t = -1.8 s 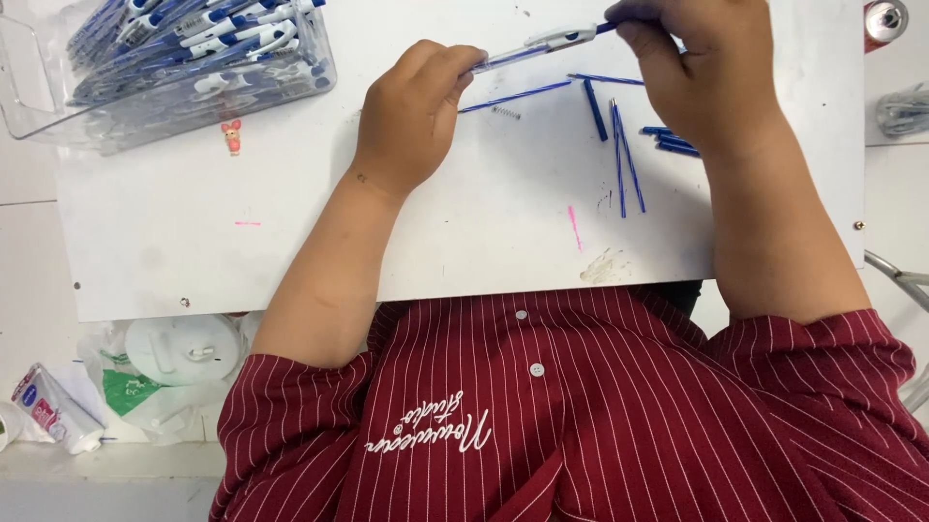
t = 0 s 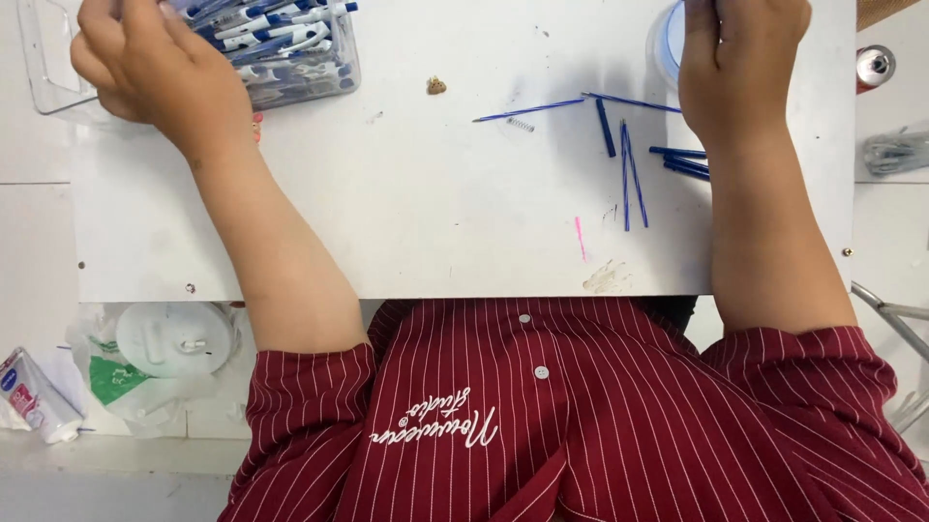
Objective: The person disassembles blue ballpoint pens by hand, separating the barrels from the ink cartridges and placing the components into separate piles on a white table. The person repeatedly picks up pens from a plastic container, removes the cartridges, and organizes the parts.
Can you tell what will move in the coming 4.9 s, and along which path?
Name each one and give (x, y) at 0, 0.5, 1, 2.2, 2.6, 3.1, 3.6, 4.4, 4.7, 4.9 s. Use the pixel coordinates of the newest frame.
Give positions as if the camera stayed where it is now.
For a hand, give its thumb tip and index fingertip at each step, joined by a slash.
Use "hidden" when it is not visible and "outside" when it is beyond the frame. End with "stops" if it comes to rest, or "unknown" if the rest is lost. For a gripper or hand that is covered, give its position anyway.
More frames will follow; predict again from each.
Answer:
dark blue pen plunger: (605, 128) (605, 128) (605, 128) (605, 128) (605, 128) (605, 128) (605, 128) (579, 146) (591, 115) (605, 106)
bunch of dark blue pen plungers: (684, 161) (684, 161) (684, 161) (684, 161) (684, 161) (684, 161) (664, 114) (611, 132) (621, 97) (634, 91)
blue ink cartridge: (530, 109) (530, 109) (548, 104) (538, 125) (516, 91) (533, 80) stops
blue ink cartridge: (634, 101) (634, 101) (634, 101) (596, 74) (509, 53) hidden hidden hidden hidden hidden
pair of blue ink cartridges: (630, 174) (630, 174) (630, 174) (599, 80) (509, 57) (539, 73) stops
left hand: (156, 30)/outside (490, 79)/(498, 55) (512, 103)/(514, 104) (477, 110)/(501, 114) (469, 93)/(490, 94) (486, 80)/(493, 86) (490, 80)/(504, 80) (495, 87)/(507, 86) (493, 87)/(503, 86) (499, 94)/(510, 82)

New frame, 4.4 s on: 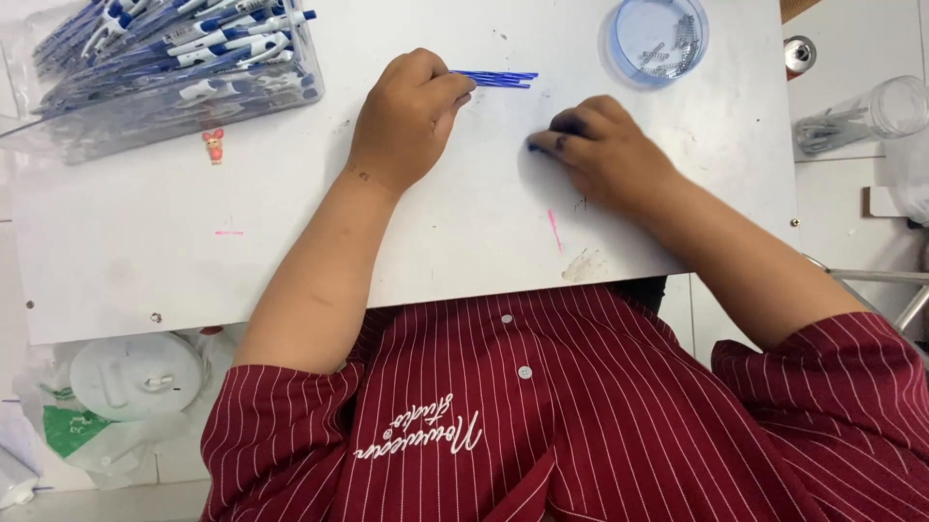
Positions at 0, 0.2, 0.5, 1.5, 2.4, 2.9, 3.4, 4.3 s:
dark blue pen plunger: (540, 144) (549, 114) (561, 104) hidden hidden hidden hidden hidden
bunch of dark blue pen plungers: (569, 128) (576, 94) (591, 87) (643, 97) stops
clear pen barrel with white clip: hidden hidden hidden hidden hidden outside outside (488, 114)
left hand: (455, 91)/(467, 90) (453, 91)/(463, 89) (460, 98)/(469, 85) (629, 36)/(650, 43) outside outside outside (512, 120)/(518, 106)
right hand: (558, 150)/(530, 137) (564, 117)/(540, 107) (570, 109)/(558, 91) (695, 26)/(695, 19) (704, 24)/(698, 23) (698, 23)/(693, 20) (697, 4)/outside (529, 107)/(522, 115)

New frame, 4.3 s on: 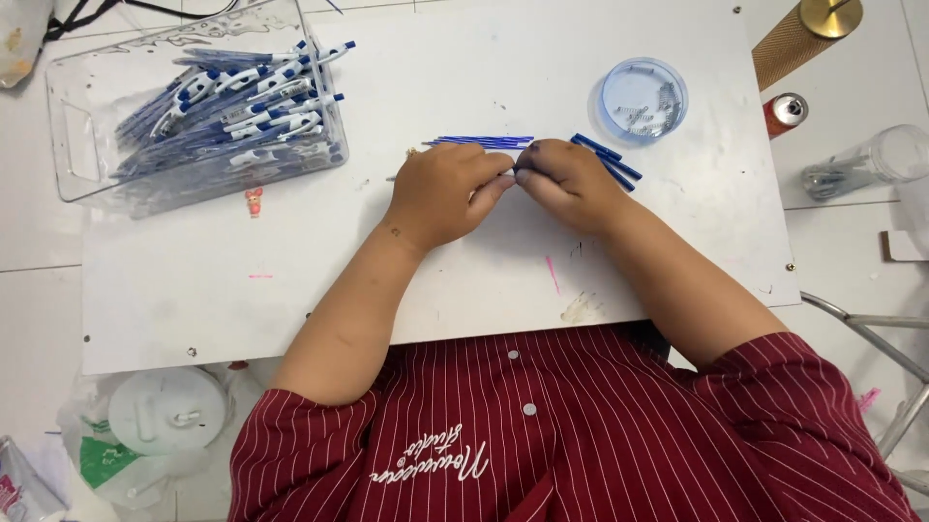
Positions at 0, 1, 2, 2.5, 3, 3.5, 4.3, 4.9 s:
clear pen barrel with white clip: (486, 171) (419, 155) (399, 156) (444, 155) (446, 152) (460, 143) (479, 131) (460, 116)
blue ink cartridge: hidden hidden (517, 116) (488, 161) stops
left hand: (506, 177)/(511, 165) (466, 145)/(475, 140) (444, 126)/(455, 123) (464, 147)/(487, 169) (491, 152)/(500, 151) (526, 215)/(529, 207) (491, 141)/(496, 126) (486, 90)/(480, 76)
right hand: (523, 165)/(518, 171) (598, 156)/(598, 157) (583, 108)/(578, 108) (515, 170)/(513, 147) (535, 145)/(536, 137) (592, 135)/(602, 136) (634, 98)/(649, 96) (613, 114)/(621, 114)

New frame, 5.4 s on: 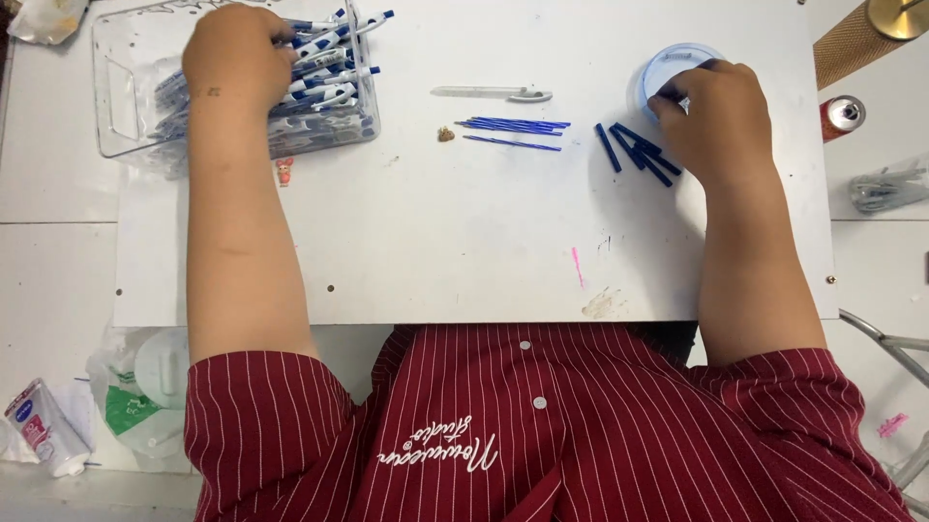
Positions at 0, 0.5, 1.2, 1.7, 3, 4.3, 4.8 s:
clear pen barrel with white clip: (305, 41) (393, 79) (543, 145) (545, 153) (509, 139) (494, 125) (494, 120)
dark blue pen plunger: hidden hidden (570, 137) hidden (624, 117) stops
left hand: (284, 50)/(288, 38) (337, 8)/outside (552, 145)/(559, 141) (561, 159)/(561, 120) (522, 146)/(544, 124) (527, 119)/(544, 135) (538, 119)/(546, 140)
right hand: (661, 101)/(665, 102) (644, 83)/(645, 68) (571, 136)/(570, 137) (579, 132)/(580, 139) (637, 116)/(648, 100) (549, 144)/(555, 139) (549, 138)/(557, 136)

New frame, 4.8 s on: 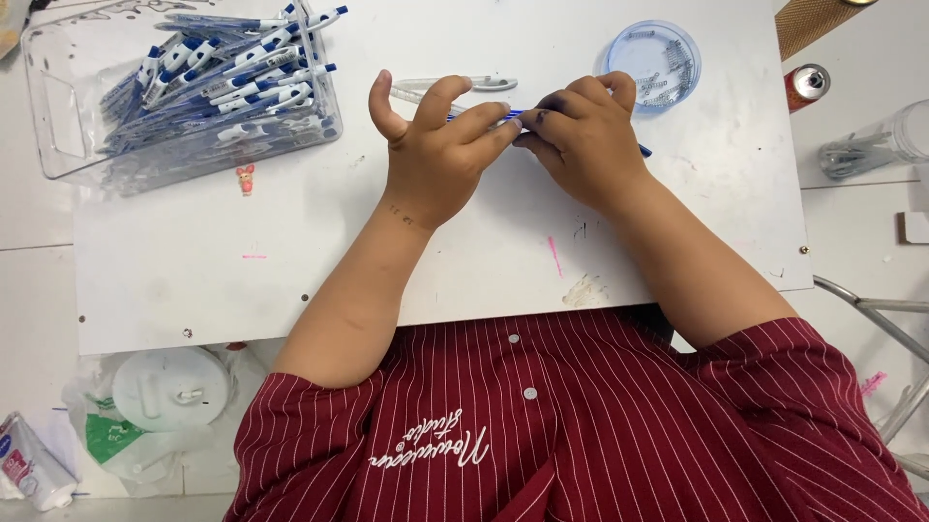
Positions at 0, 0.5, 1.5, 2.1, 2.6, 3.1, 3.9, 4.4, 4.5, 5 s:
clear pen barrel with white clip: (459, 112) (463, 105) (468, 80) (453, 67) stops
clear pen barrel with white clip: hidden hidden hidden (268, 39) (358, 75) (498, 130) (453, 116) (443, 133) (450, 134) (410, 122)
dark blue pen plunger: hidden hidden hidden hidden hidden (536, 124) (583, 65) (587, 97) hidden hidden
blue ink cartridge: hidden hidden hidden hidden hidden hidden (513, 95) (530, 115) (533, 117) (507, 115)
left hand: (502, 108)/(512, 129) (516, 108)/(516, 129) (492, 94)/(504, 80) (264, 38)/(257, 29) (294, 8)/outside (504, 143)/(526, 112) (457, 131)/(502, 96) (471, 137)/(519, 115) (478, 141)/(523, 122) (458, 107)/(482, 72)
right hand: (517, 127)/(525, 124) (519, 124)/(528, 125) (636, 74)/(641, 62) (648, 45)/(645, 40) (646, 26)/(645, 14) (543, 118)/(542, 114) (624, 50)/(620, 81) (568, 115)/(567, 83) (548, 125)/(543, 107) (542, 109)/(544, 89)

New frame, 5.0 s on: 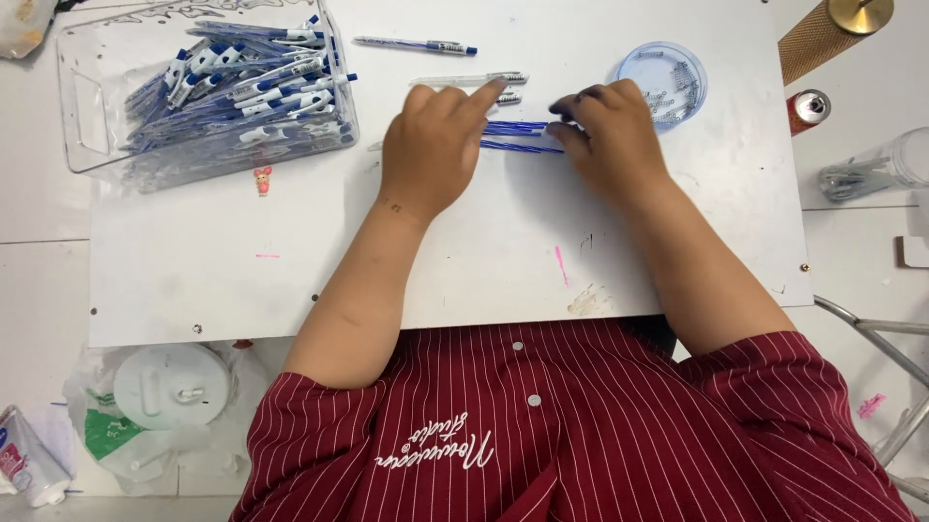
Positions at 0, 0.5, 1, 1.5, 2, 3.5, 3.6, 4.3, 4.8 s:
clear pen barrel with white clip: (433, 132) (472, 114) (473, 107) (522, 84) (471, 91) stops
clear pen barrel with white clip: (417, 45) (417, 45) (417, 45) (417, 45) (420, 49) (484, 165) (486, 159) (461, 150) (439, 128)
dark blue pen plunger: hidden hidden hidden hidden hidden (550, 155) (548, 154) (605, 118) (597, 119)
blue ink cartridge: hidden hidden hidden hidden hidden hidden hidden (532, 129) (550, 103)
left hand: (474, 120)/(499, 87) (505, 119)/(523, 135) (499, 115)/(516, 125) (493, 100)/(508, 95) (447, 61)/(476, 35) (517, 163)/(535, 148) (517, 155)/(546, 132) (482, 150)/(532, 127) (449, 131)/(504, 103)
right hand: (554, 125)/(557, 106) (530, 141)/(531, 131) (540, 134)/(540, 136) (642, 120)/(636, 124) (634, 135)/(630, 128) (551, 144)/(544, 167) (569, 129)/(559, 157) (599, 132)/(602, 112) (602, 101)/(595, 101)

